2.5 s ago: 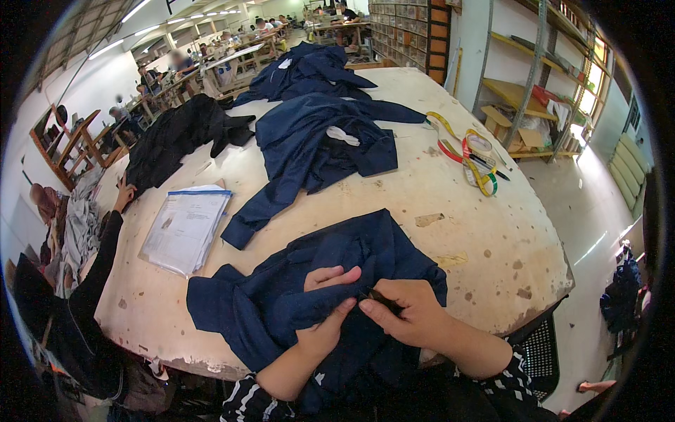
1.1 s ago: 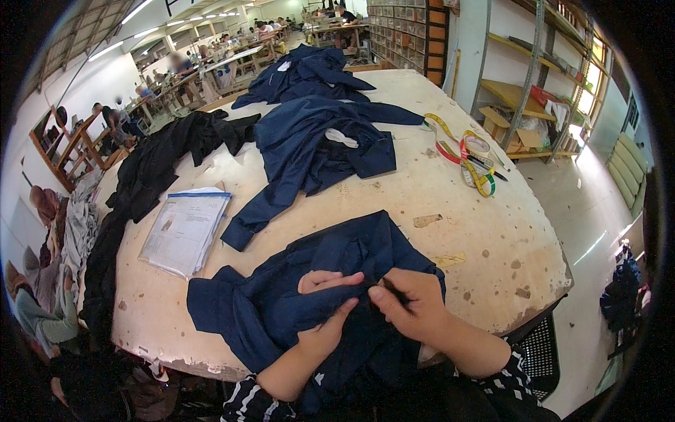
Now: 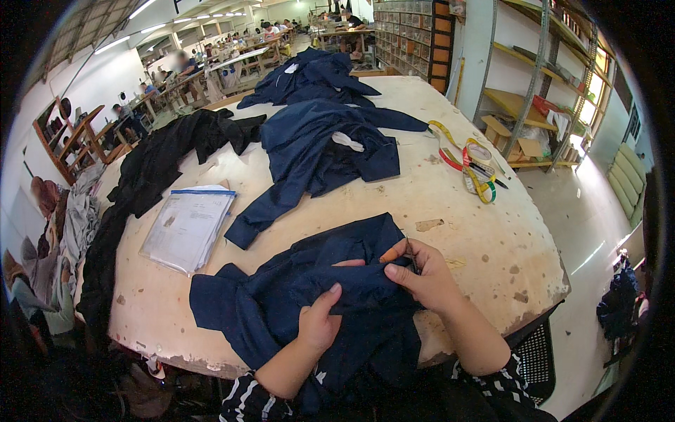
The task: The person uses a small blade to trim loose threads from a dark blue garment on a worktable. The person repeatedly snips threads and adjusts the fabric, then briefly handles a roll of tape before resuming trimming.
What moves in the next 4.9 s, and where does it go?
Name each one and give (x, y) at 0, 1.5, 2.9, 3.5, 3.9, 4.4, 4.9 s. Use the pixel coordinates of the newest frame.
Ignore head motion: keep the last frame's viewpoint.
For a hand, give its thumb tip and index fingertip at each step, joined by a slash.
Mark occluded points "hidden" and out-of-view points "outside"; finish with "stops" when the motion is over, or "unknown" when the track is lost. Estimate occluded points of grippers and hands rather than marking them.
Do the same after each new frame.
small thread snips: (411, 258) (417, 261) (403, 277) (404, 278) (382, 300) stops
left hand: (340, 286)/(356, 262) (336, 294)/(342, 278) (339, 278)/(343, 285) (343, 283)/(350, 284) (346, 283)/(352, 290) (344, 284)/(352, 286) (347, 284)/(349, 296)
right hand: (383, 272)/(383, 260) (391, 256)/(397, 260) (370, 294)/(369, 275) (376, 284)/(383, 265) (368, 306)/(377, 297) stops

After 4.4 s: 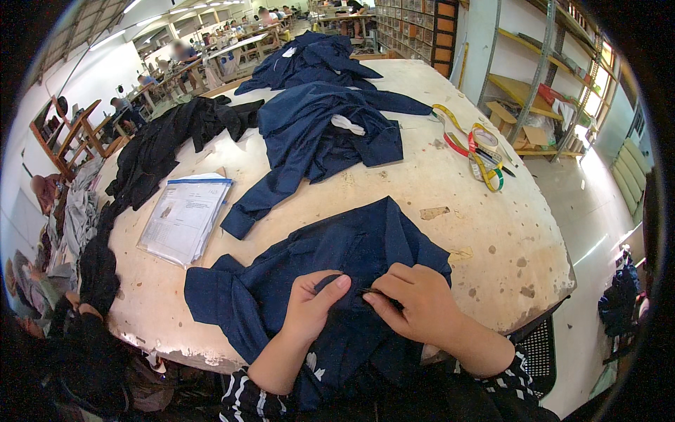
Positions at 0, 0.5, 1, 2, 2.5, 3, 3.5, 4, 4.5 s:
small thread snips: (384, 295) (382, 295) (391, 289) (409, 272) (388, 270) (387, 304) (384, 299) stops
left hand: (345, 277)/(353, 279) (347, 278)/(349, 290) (352, 279)/(357, 286) (364, 298)/(357, 289) (372, 300)/(359, 298) (353, 292)/(348, 296) stops
right hand: (371, 301)/(379, 294) (369, 301)/(379, 296) (371, 298)/(379, 290) (380, 272)/(388, 257) (354, 281)/(360, 257) (368, 314)/(384, 313) (366, 307)/(389, 307) stops

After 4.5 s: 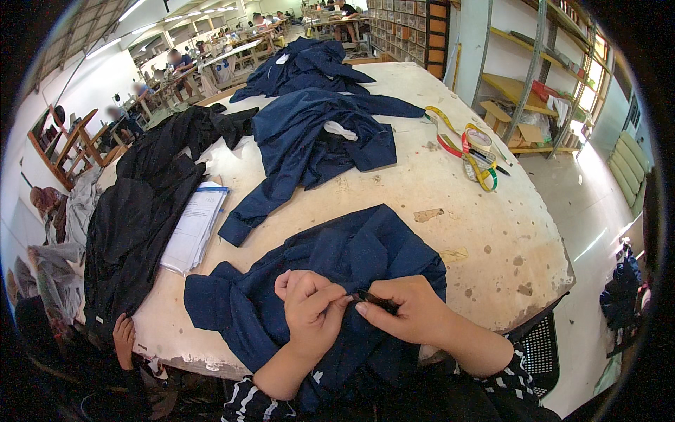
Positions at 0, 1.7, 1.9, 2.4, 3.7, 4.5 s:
small thread snips: (378, 302) (379, 305) (407, 283) (390, 284) (394, 287) (397, 283)
left hand: (348, 293)/(343, 297) (349, 300)/(343, 303) (357, 301)/(341, 301) (357, 300)/(349, 291) (355, 300)/(342, 274) (354, 299)/(352, 288)
right hand: (360, 310)/(381, 308) (362, 299)/(374, 305) (387, 281)/(390, 292) (364, 300)/(357, 270) (360, 295)/(360, 294) (361, 297)/(362, 278)

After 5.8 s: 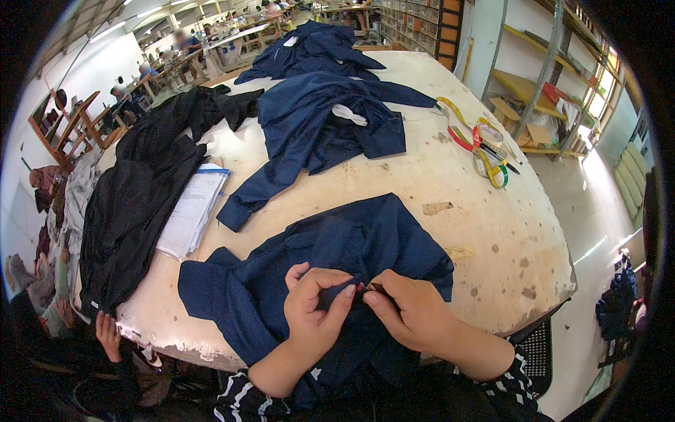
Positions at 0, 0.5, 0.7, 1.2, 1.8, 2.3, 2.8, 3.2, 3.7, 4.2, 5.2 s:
small thread snips: (381, 292) (380, 293) (382, 293) (391, 286) (395, 277) (396, 280) (389, 269) (390, 286) (386, 295) stops
left hand: (351, 286)/(346, 281) (354, 289)/(347, 284) (351, 288)/(346, 284) (358, 292)/(353, 289) (349, 282)/(355, 277) (343, 278)/(353, 283) (336, 273)/(357, 277) (340, 275)/(359, 280) stops
right hand: (368, 298)/(375, 293) (361, 298)/(381, 295) (363, 295)/(381, 294) (371, 284)/(387, 286) (367, 287)/(370, 278) (366, 292)/(365, 276) (357, 286)/(371, 247) (376, 290)/(375, 282) (368, 299)/(381, 289) (370, 299)/(382, 292) (356, 296)/(365, 290)

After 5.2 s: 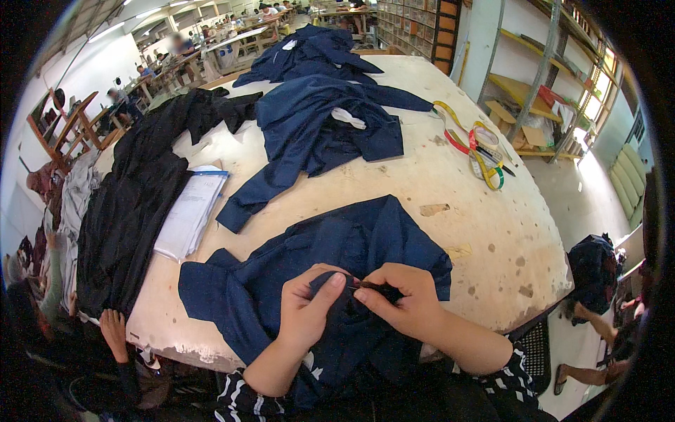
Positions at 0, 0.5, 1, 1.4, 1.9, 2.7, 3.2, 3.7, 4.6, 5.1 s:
small thread snips: (383, 290) (407, 276) (410, 265) (413, 271) (464, 216) (408, 256) (426, 246) (433, 267) (386, 298) (381, 296)
left hand: (342, 278)/(351, 279) (339, 275)/(353, 272) (366, 287)/(364, 265) (371, 290)/(368, 269) (357, 283)/(353, 277) (363, 281)/(359, 275) (368, 288)/(362, 282) (353, 285)/(343, 281) stops
right hand: (356, 295)/(365, 289) (373, 285)/(375, 266) (374, 276)/(376, 271) (376, 283)/(377, 268) (437, 204)/(436, 193) (374, 263)/(372, 250) (381, 253)/(381, 251) (441, 249)/(403, 262) (363, 304)/(375, 303) (359, 300)/(370, 298)

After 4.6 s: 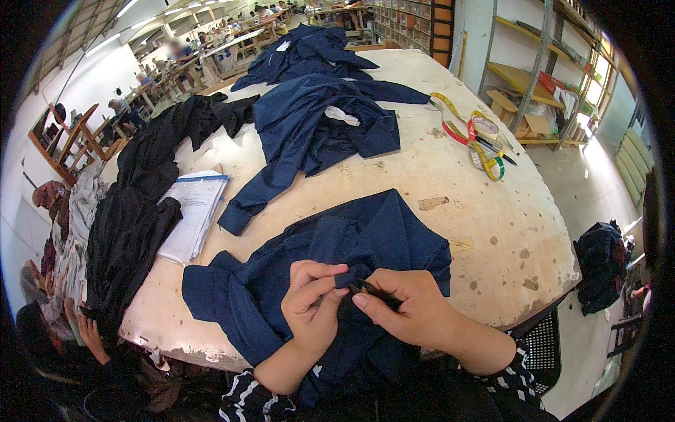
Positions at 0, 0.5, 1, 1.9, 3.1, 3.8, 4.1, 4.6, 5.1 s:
dark blue shirt: (329, 287) (329, 286) (328, 288) (328, 287) (327, 302) (331, 293) (329, 291) (335, 288) (330, 291)
small thread snips: (381, 295) (376, 293) (377, 295) (375, 293) (394, 257) (436, 258) (432, 267) (446, 192) (464, 224)
left hand: (350, 287)/(344, 281) (349, 286)/(342, 282) (349, 288)/(342, 280) (348, 286)/(338, 284) (357, 267)/(356, 257) (353, 245)/(362, 252) (355, 250)/(361, 267) (321, 229)/(330, 225) (348, 243)/(355, 244)
right hand: (357, 301)/(370, 300) (353, 298)/(365, 296) (353, 302)/(365, 299) (351, 298)/(359, 297) (368, 270)/(360, 241) (395, 260)/(394, 252) (394, 268)/(392, 261) (437, 201)/(441, 185) (379, 251)/(375, 248)

